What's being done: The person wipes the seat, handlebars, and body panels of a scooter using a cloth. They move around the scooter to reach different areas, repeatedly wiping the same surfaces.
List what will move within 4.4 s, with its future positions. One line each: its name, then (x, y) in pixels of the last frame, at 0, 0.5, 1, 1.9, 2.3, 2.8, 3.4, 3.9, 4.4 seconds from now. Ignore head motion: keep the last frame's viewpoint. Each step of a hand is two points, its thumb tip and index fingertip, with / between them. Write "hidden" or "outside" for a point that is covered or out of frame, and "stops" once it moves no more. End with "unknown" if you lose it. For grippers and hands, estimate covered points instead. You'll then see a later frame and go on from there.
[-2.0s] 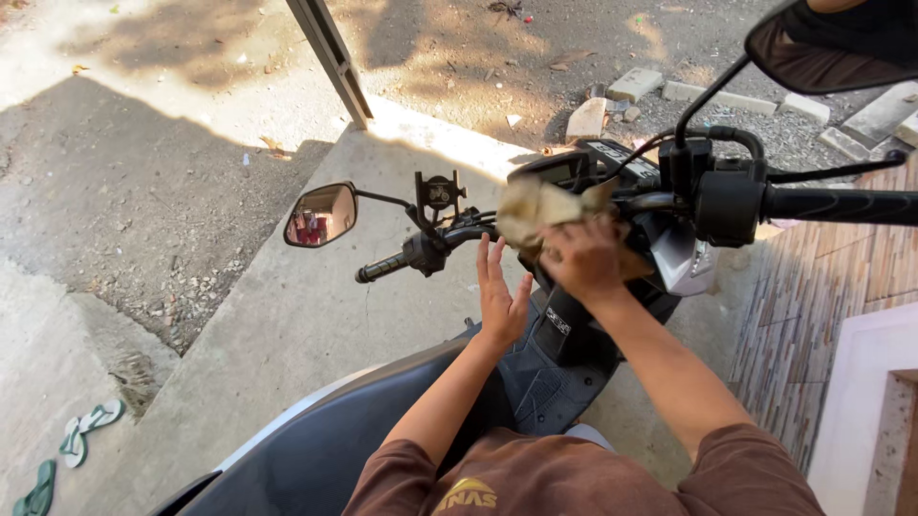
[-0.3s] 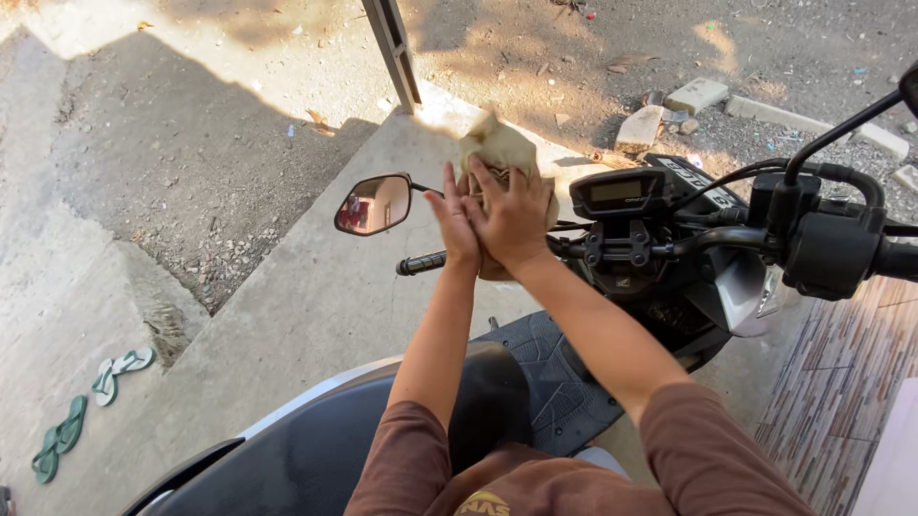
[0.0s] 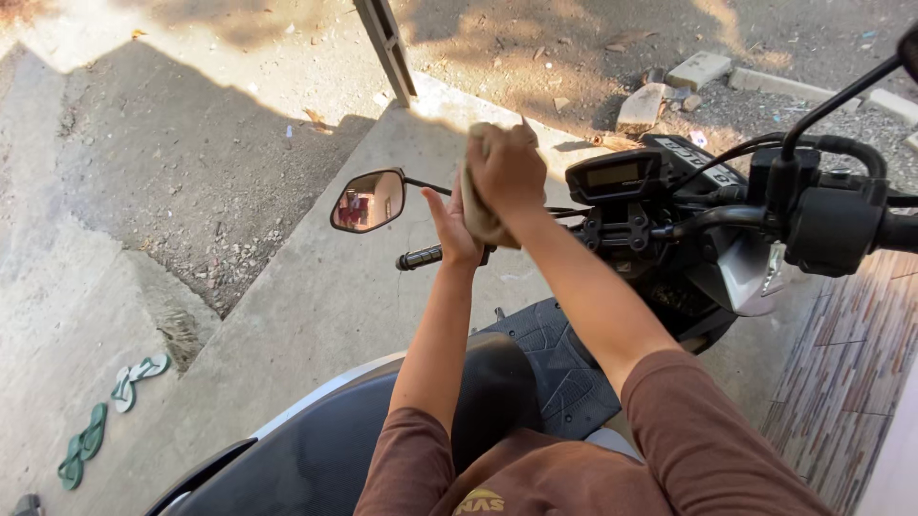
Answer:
beige cleaning cloth: (488, 186) (518, 171) (626, 218) (834, 178) (854, 196) outside outside (916, 198) (800, 283)
left hand: (420, 189)/(471, 160) (475, 158)/(485, 170) (505, 155)/(483, 146) (770, 152)/(767, 111) (756, 131)/(770, 126) (725, 127)/(729, 159) (733, 123)/(726, 160) (728, 123)/(721, 160) (729, 118)/(726, 149)
right hand: (475, 140)/(486, 122) (515, 127)/(513, 128) (601, 248)/(606, 231) (776, 167)/(798, 133) (799, 175)/(854, 125) (863, 220)/(899, 199) (804, 193)/(834, 205) (819, 229)/(832, 219) (773, 291)/(799, 288)

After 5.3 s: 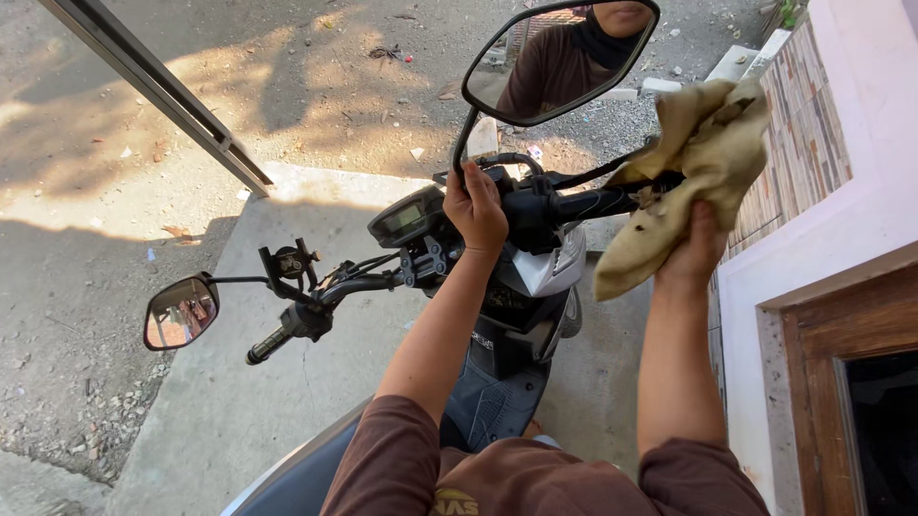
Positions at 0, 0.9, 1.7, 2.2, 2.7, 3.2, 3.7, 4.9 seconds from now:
beige cleaning cloth: (696, 172) (569, 162) (582, 334) (525, 305) (494, 309) (447, 262) (429, 251) outside
left hand: (469, 159)/(484, 176) (678, 221)/(645, 148) (604, 288)/(620, 258) (459, 391)/(469, 373) (428, 417)/(437, 403) (431, 410)/(439, 399) (459, 427)/(467, 416) outside
right hand: (709, 213)/(701, 179) (583, 218)/(578, 199) (567, 259)/(580, 242) (529, 286)/(537, 274) (486, 332)/(489, 302) (457, 299)/(449, 278) (426, 272)/(422, 251) outside

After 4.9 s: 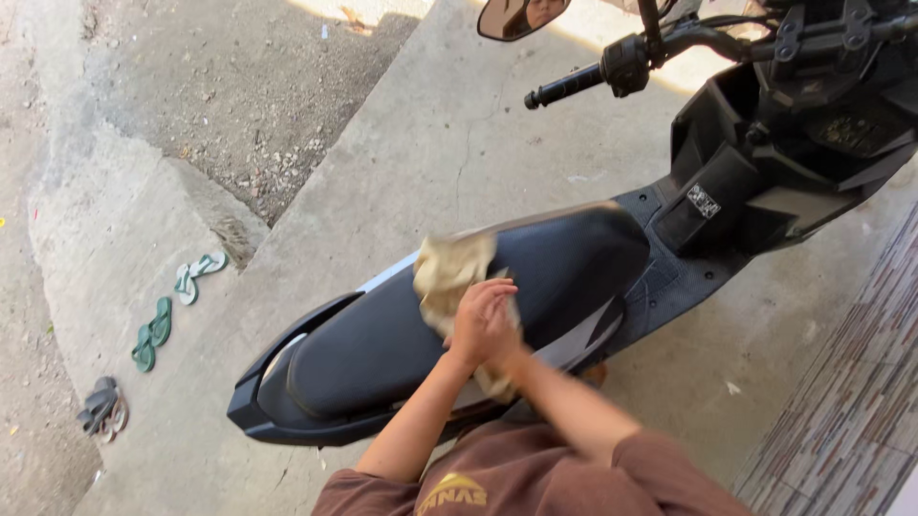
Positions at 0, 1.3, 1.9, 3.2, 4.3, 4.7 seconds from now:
beige cleaning cloth: (456, 287) (412, 303) (410, 253) (433, 353) (553, 230) (458, 319)
left hand: (501, 302)/(509, 289) (460, 295)/(448, 272) (450, 300)/(401, 276) (403, 298)/(418, 270) (399, 349)/(396, 290) (358, 361)/(349, 319)
right hand: (468, 331)/(485, 305) (448, 335)/(432, 305) (399, 272)/(415, 265) (399, 367)/(425, 342) (490, 242)/(528, 218) (433, 327)/(448, 312)

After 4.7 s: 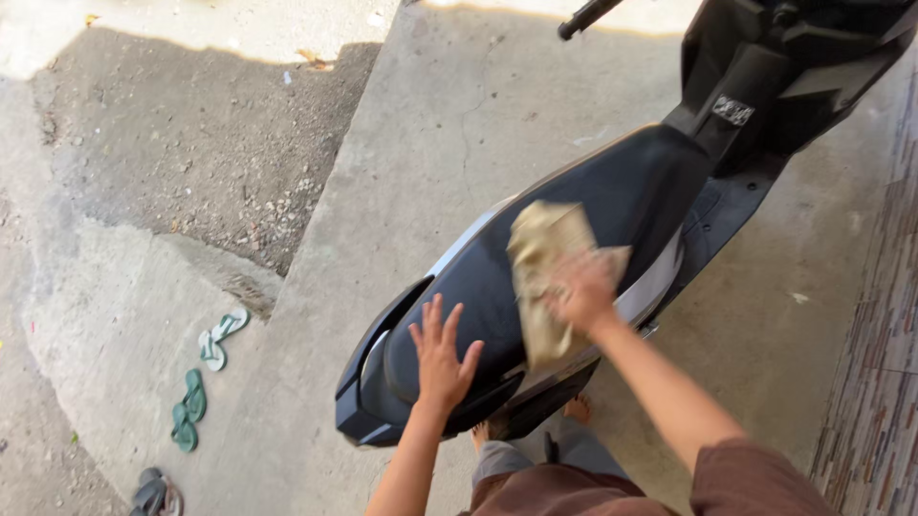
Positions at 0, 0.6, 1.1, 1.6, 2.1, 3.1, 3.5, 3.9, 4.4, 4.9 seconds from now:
beige cleaning cloth: (556, 280) (486, 324) (451, 327) (457, 320) (516, 371) (650, 277) (699, 268) (564, 358) (397, 394) (434, 405)
left hand: (478, 343)/(456, 306) (433, 361)/(404, 330) (436, 368)/(400, 335) (434, 371)/(399, 336) (431, 432)/(416, 369) unknown
right hand: (535, 293)/(542, 276) (464, 352)/(475, 325) (438, 356)/(445, 323) (446, 339)/(455, 300) (506, 389)/(526, 368) (652, 262)/(676, 257) (700, 259)/(686, 261) (578, 361)/(564, 339) (388, 387)/(400, 379) (457, 416)/(457, 376)

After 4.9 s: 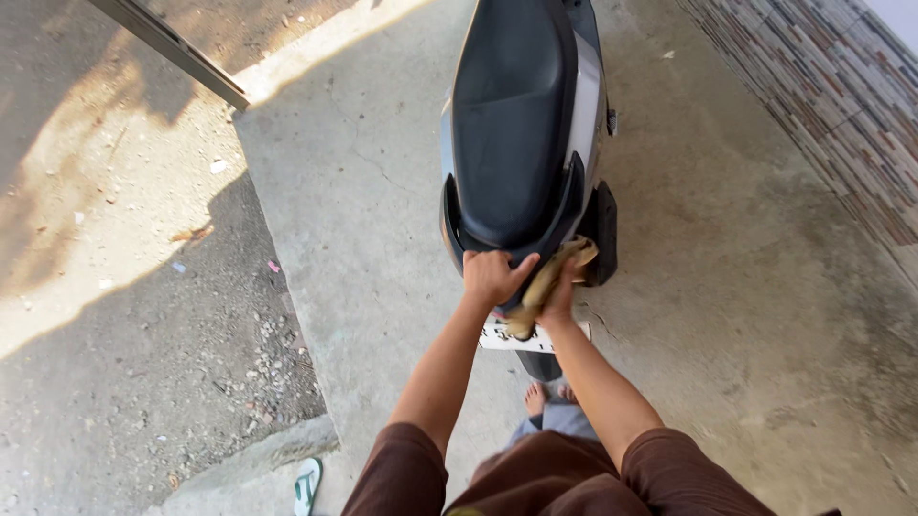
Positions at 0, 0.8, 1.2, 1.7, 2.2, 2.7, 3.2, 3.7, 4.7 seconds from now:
beige cleaning cloth: (552, 282) (570, 246) (571, 225) (612, 202) (510, 227) (508, 234) (506, 241) (486, 236) (472, 123)
left hand: (539, 257)/(507, 275) (528, 253)/(494, 275) (527, 255)/(494, 278) (522, 247)/(521, 247) (466, 271)/(494, 249) (458, 295)/(469, 284) (410, 280)/(429, 271) (432, 263)/(444, 255) (412, 170)/(424, 166)
right hand: (574, 263)/(544, 251) (554, 227)/(572, 211) (560, 218)/(576, 203) (584, 261)/(583, 246) (481, 271)/(470, 258) (470, 263)/(463, 248) (472, 270)/(469, 246) (453, 251)/(452, 229) (436, 135)/(442, 117)

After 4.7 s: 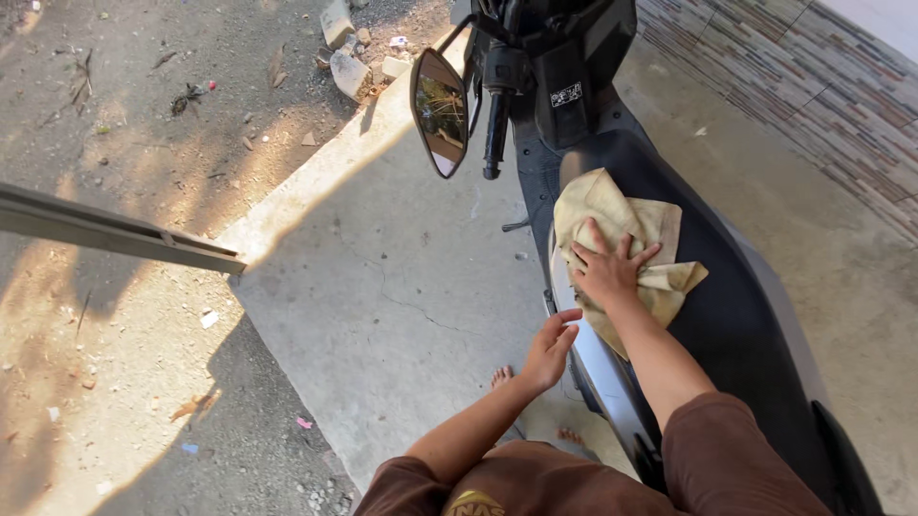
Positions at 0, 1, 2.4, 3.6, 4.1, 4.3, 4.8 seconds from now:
beige cleaning cloth: (620, 255) (583, 284) (609, 384) (543, 269) (576, 364) (587, 363) (626, 322)
left hand: (571, 331)/(576, 316) (540, 287)/(545, 275) (537, 443)/(555, 449) (515, 351)/(524, 349) (513, 380)/(523, 379) (516, 374)/(527, 375) (563, 370)/(571, 364)
right hand: (574, 273)/(571, 248) (551, 305)/(548, 286) (576, 423)/(576, 391) (532, 285)/(533, 265) (557, 373)/(557, 358) (556, 371)/(551, 361) (570, 348)/(572, 310)

